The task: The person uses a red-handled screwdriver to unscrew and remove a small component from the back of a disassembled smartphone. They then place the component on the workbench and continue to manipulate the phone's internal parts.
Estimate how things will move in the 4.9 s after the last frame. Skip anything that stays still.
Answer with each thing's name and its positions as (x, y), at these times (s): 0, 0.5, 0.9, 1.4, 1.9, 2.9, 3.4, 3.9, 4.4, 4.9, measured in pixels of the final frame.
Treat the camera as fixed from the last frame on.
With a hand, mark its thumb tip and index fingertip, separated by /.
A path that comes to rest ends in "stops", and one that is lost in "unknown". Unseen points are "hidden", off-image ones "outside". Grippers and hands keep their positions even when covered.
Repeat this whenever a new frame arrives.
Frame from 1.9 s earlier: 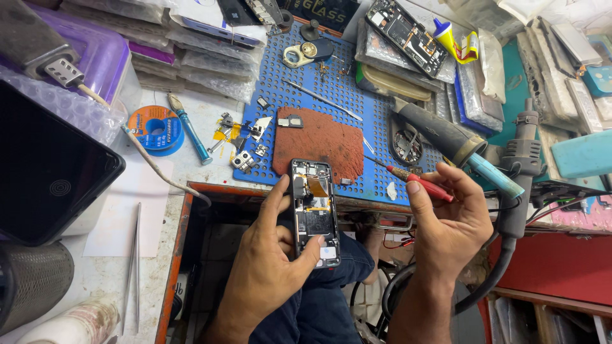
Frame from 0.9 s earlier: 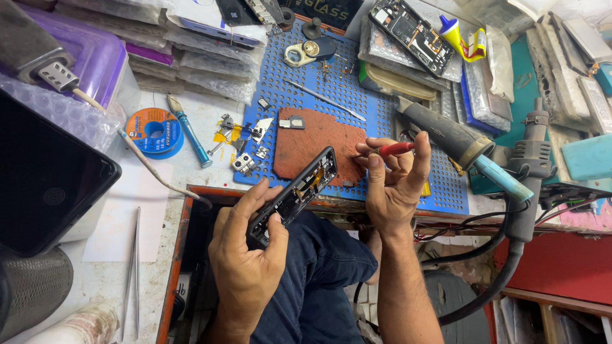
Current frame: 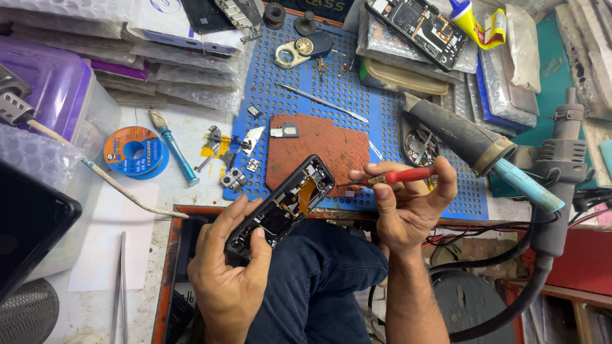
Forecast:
red-handled screwdriver: (386, 179) (376, 183) (377, 182) (376, 179) (378, 178) (382, 175) (381, 177) (376, 175) (401, 176) (396, 166)
left hand: (262, 230)/(241, 196) (263, 231)/(243, 198) (264, 230)/(243, 197) (264, 231)/(245, 198) (263, 229)/(243, 197) (262, 227)/(243, 195) (262, 227)/(244, 195) (263, 227)/(246, 196) (265, 230)/(249, 200) (271, 241)/(250, 213)
right hand: (379, 188)/(439, 159) (369, 192)/(417, 163) (370, 191)/(420, 164) (369, 187)/(420, 159) (371, 187)/(424, 155) (373, 185)/(427, 153) (372, 186)/(425, 154) (368, 185)/(417, 154) (393, 183)/(458, 164) (387, 172)/(450, 153)

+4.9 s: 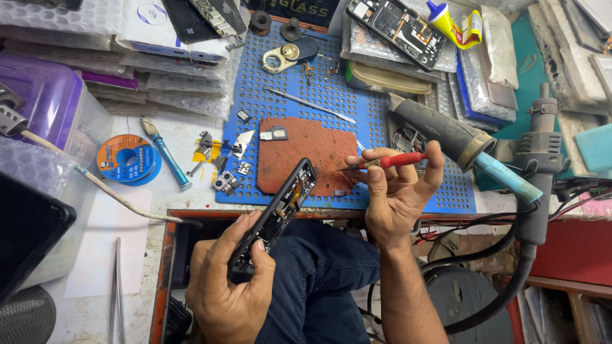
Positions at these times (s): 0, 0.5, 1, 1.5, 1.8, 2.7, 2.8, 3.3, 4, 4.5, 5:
red-handled screwdriver: (382, 162) (359, 141) (354, 138) (354, 135) (354, 136) (364, 151) (355, 155) (344, 158) (326, 163) (321, 162) (332, 172)
right hand: (374, 169)/(431, 147) (354, 149)/(407, 114) (350, 147)/(395, 116) (349, 143)/(392, 107) (348, 145)/(392, 109) (360, 158)/(411, 124) (350, 164)/(397, 131) (339, 168)/(378, 129) (331, 171)/(346, 141) (314, 171)/(335, 141) (320, 177)/(353, 157)

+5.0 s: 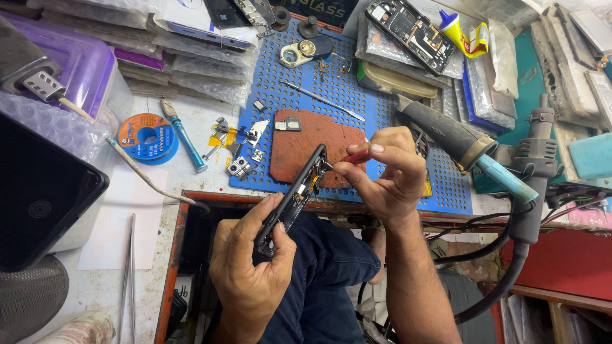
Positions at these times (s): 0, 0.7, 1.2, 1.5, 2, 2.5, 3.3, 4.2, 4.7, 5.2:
red-handled screwdriver: (351, 159) (349, 158) (351, 156) (349, 154) (351, 160) (352, 157) (420, 155) (375, 181) (385, 178) (342, 160)
small silver phone component: (345, 185) (345, 185) (345, 185) (345, 185) (345, 185) (345, 185) (345, 185) (351, 186) (348, 168) (310, 161)
left hand: (281, 222)/(270, 195) (282, 222)/(269, 195) (283, 221)/(269, 195) (280, 221)/(269, 193) (282, 221)/(271, 195) (283, 221)/(272, 194) (276, 218)/(260, 191) (249, 219)/(234, 188) (271, 217)/(257, 186) (282, 227)/(267, 190)
right hand: (337, 165)/(374, 144) (339, 167)/(374, 143) (338, 163)/(378, 140) (337, 164)/(373, 142) (337, 167)/(374, 148) (337, 167)/(372, 148) (431, 160)/(475, 146) (355, 195)/(356, 174) (355, 174)/(358, 165) (317, 167)/(322, 158)

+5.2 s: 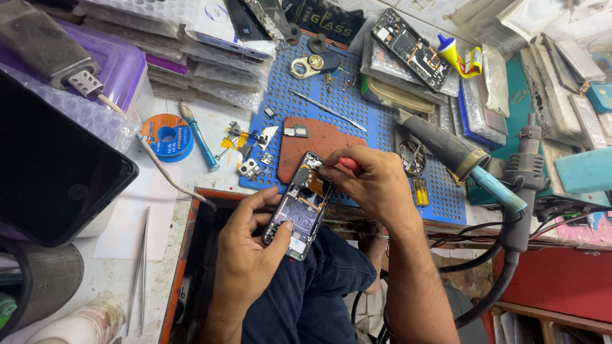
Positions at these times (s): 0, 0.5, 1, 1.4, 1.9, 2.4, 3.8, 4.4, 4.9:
disassembled black smartphone: (300, 204) (300, 203) (299, 204) (298, 204) (298, 203) (297, 203) (342, 229) (326, 257) (327, 255)
red-handled screwdriver: (348, 164) (338, 155) (335, 153) (331, 151) (330, 151) (320, 160) (405, 207) (385, 254) (385, 259)
left hand: (289, 225)/(276, 190) (289, 224)/(276, 189) (288, 222)/(274, 189) (287, 222)/(273, 189) (287, 222)/(272, 188) (285, 222)/(271, 188) (329, 255)/(315, 203) (331, 241)/(331, 231) (332, 247)/(333, 235)
right hand: (324, 170)/(329, 162) (317, 167)/(320, 159) (317, 167)/(322, 159) (315, 166)/(317, 156) (313, 165)/(317, 156) (311, 166)/(313, 158) (368, 202)/(366, 187) (347, 243)/(350, 223) (348, 243)/(354, 223)

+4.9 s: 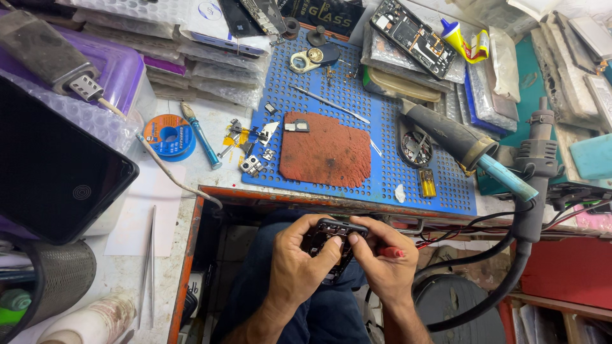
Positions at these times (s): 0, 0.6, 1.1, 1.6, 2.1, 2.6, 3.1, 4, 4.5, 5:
disassembled black smartphone: (331, 248) (331, 250) (331, 250) (335, 254) (332, 257) (334, 261) (335, 259) (334, 262) (333, 272) (343, 273)
red-handled screwdriver: (390, 252) (388, 256) (390, 259) (391, 256) (387, 265) (385, 267) (386, 264) (388, 257) (389, 252) (392, 230)
left hand: (336, 240)/(337, 229) (338, 236)/(336, 230) (337, 239)/(337, 233) (334, 232)/(337, 217) (334, 238)/(335, 228) (327, 244)/(332, 233) (330, 240)/(332, 231) (334, 240)/(337, 231) (336, 241)/(338, 224) (325, 225)/(337, 209)
right hand: (352, 236)/(357, 217) (351, 238)/(355, 221) (353, 240)/(357, 222) (355, 238)/(361, 219) (350, 246)/(355, 225) (350, 250)/(350, 230) (350, 248)/(351, 228) (351, 245)/(350, 226) (352, 242)/(352, 223) (361, 229)/(355, 213)

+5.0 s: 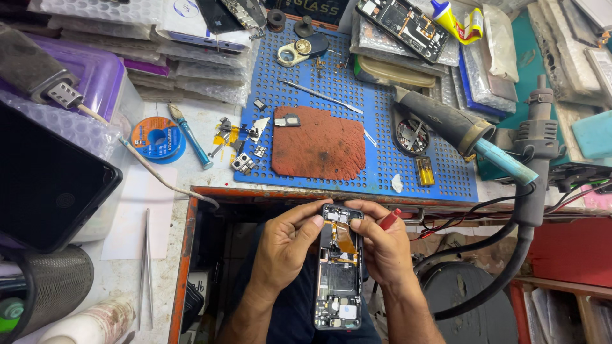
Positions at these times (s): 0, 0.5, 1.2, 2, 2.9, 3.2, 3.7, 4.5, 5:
disassembled black smartphone: (339, 267) (330, 253) (334, 200) (364, 209) (433, 211) (427, 211) (340, 161) stops
red-handled screwdriver: (388, 221) (390, 222) (404, 230) (407, 270) (455, 278) (452, 276) (365, 221) (401, 147) (380, 137)
left hand: (318, 220)/(330, 203) (309, 220)/(322, 200) (292, 228)/(287, 181) (324, 199)/(319, 183) (390, 132)/(379, 131) (381, 121)/(385, 110) (326, 208)/(317, 183) (328, 196)/(339, 179) (336, 181)/(341, 170)
right hand: (356, 222)/(350, 206) (358, 216)/(355, 202) (384, 213)/(381, 201) (386, 261)/(381, 242) (439, 262)/(438, 247) (433, 261)/(435, 246) (340, 204)/(343, 192) (400, 165)/(403, 134) (350, 144)/(355, 131)

